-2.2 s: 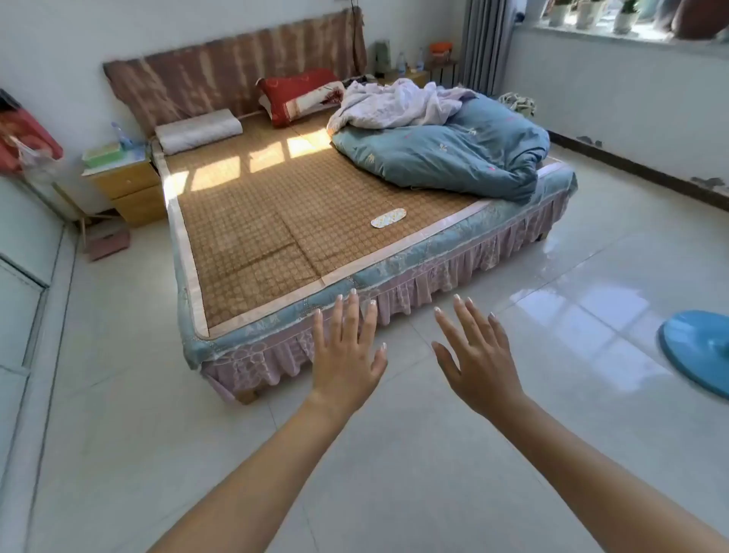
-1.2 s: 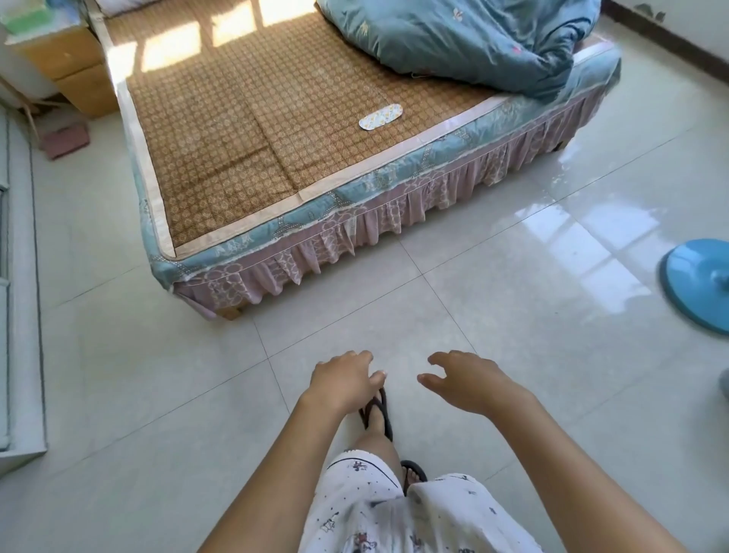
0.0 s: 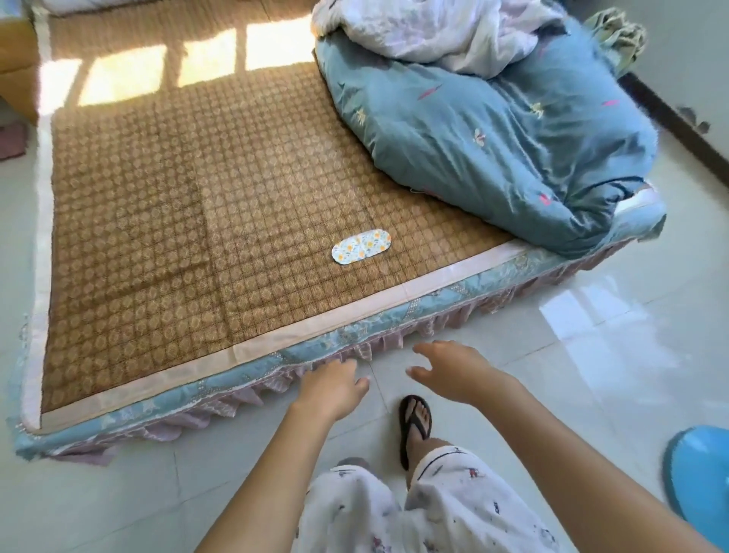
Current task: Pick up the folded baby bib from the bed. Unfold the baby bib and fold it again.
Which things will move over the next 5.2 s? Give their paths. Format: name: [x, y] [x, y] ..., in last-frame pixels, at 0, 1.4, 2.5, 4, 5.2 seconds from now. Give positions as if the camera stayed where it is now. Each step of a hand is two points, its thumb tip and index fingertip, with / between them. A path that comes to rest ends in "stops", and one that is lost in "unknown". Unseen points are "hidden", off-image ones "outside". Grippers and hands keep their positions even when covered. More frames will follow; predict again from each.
white floral baby bib: [361, 246] [364, 241] [357, 195] outside outside
left hand: [368, 374]/[352, 370] [343, 247]/[342, 250] [346, 196]/[345, 196] outside outside
right hand: [407, 363]/[412, 344] [386, 268]/[372, 252] [395, 219]/[392, 219] outside outside

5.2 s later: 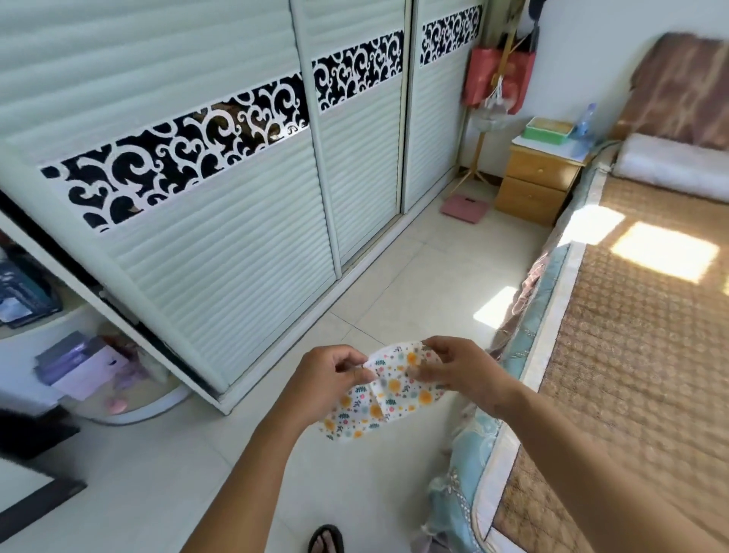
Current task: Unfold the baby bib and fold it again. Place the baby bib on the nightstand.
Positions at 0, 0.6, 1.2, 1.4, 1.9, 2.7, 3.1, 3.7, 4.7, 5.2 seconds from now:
white floral baby bib: [382, 391] [380, 246] [447, 158] [457, 136] [487, 94] [548, 69] [549, 66] [561, 79] [532, 130] [533, 130]
left hand: [375, 374]/[372, 363] [383, 254]/[383, 258] [454, 160]/[454, 161] [465, 137]/[458, 130] [485, 104]/[484, 103] [545, 75]/[544, 76] [545, 74]/[546, 75] [554, 88]/[554, 89] [525, 132]/[520, 136] [526, 126]/[524, 129]
right hand: [411, 375]/[410, 360] [397, 231]/[409, 244] [449, 171]/[446, 165] [458, 146]/[461, 148] [496, 102]/[493, 105] [550, 79]/[549, 83] [562, 87]/[562, 93] [579, 93]/[579, 100] [564, 134]/[562, 141] [568, 137]/[569, 141]

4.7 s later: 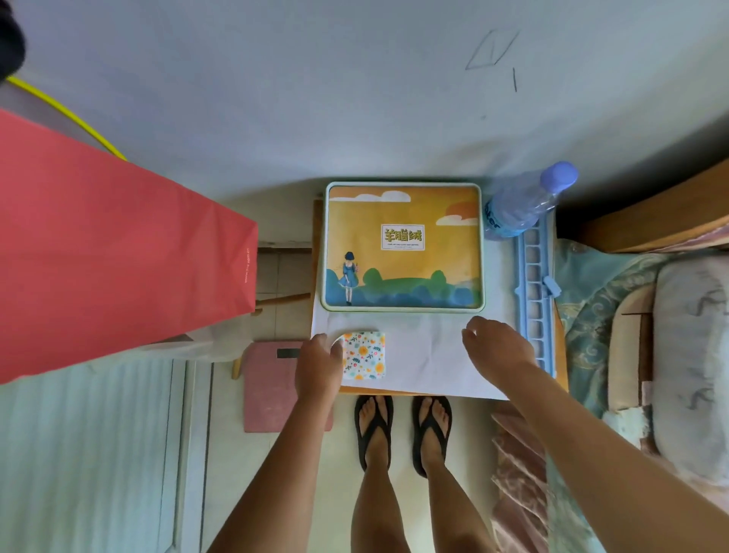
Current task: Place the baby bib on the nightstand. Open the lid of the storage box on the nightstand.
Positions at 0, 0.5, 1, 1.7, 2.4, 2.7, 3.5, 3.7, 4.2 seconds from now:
yellow illustrated box lid: [403, 246] [403, 247] [404, 247] [402, 246] [403, 243] [404, 239] [420, 275] [463, 312] [571, 371]
left hand: [334, 333]/[325, 334] [323, 287]/[321, 285] [321, 288]/[325, 285] [328, 289]/[322, 283] [327, 272]/[320, 272] [328, 270]/[321, 268] [345, 321]/[337, 324] [384, 353]/[376, 353] [492, 397]/[478, 394]
right hand: [475, 322]/[473, 332] [484, 294]/[489, 305] [484, 309]/[480, 307] [482, 309]/[482, 304] [473, 295]/[475, 310] [467, 299]/[468, 311] [507, 318]/[505, 324] [549, 361]/[543, 365] [646, 440]/[635, 433]

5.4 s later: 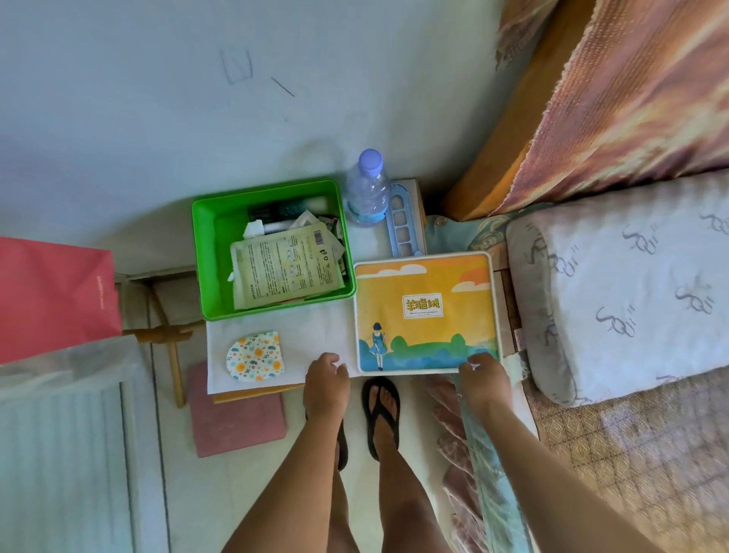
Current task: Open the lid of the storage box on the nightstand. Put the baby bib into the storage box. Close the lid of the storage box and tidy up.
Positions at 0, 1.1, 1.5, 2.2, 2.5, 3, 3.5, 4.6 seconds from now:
white floral baby bib: [255, 356] [264, 362] [261, 285] [287, 266] [285, 269] [285, 269] [285, 269] hidden
yellow illustrated box lid: [426, 314] [425, 315] [425, 315] [425, 315] [425, 315] [431, 312] [444, 313] [264, 259]
left hand: [336, 365]/[333, 357] [258, 359]/[247, 349] [246, 289]/[236, 278] [285, 277]/[280, 266] [353, 340]/[349, 336] [372, 337]/[366, 337] [378, 335]/[370, 327] [189, 293]/[184, 289]
right hand: [462, 366]/[463, 358] [340, 356]/[342, 345] [349, 350]/[348, 338] [359, 346]/[357, 338] [398, 358]/[395, 347] [418, 385]/[415, 342] [451, 351]/[447, 314] [331, 290]/[348, 254]

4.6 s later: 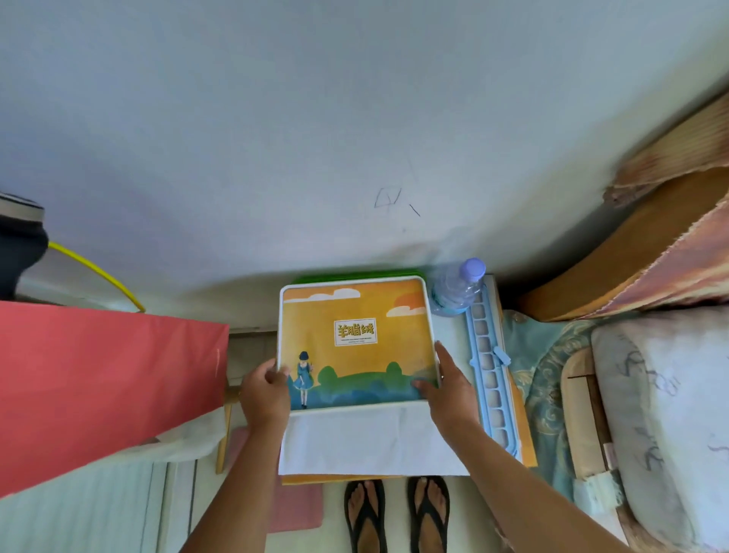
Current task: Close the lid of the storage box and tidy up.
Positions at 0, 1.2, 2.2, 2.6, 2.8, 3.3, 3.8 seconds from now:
left hand: [283, 370]/[276, 364] [332, 397]/[294, 338] [314, 411]/[311, 347] [321, 370]/[318, 280] [319, 373]/[315, 283] [321, 375]/[317, 283] [320, 375]/[323, 288]
right hand: [417, 381]/[433, 346] [402, 388]/[425, 331] [412, 393]/[421, 332] [380, 348]/[407, 270] [388, 353]/[411, 273] [388, 346]/[412, 272] [387, 346]/[411, 272]

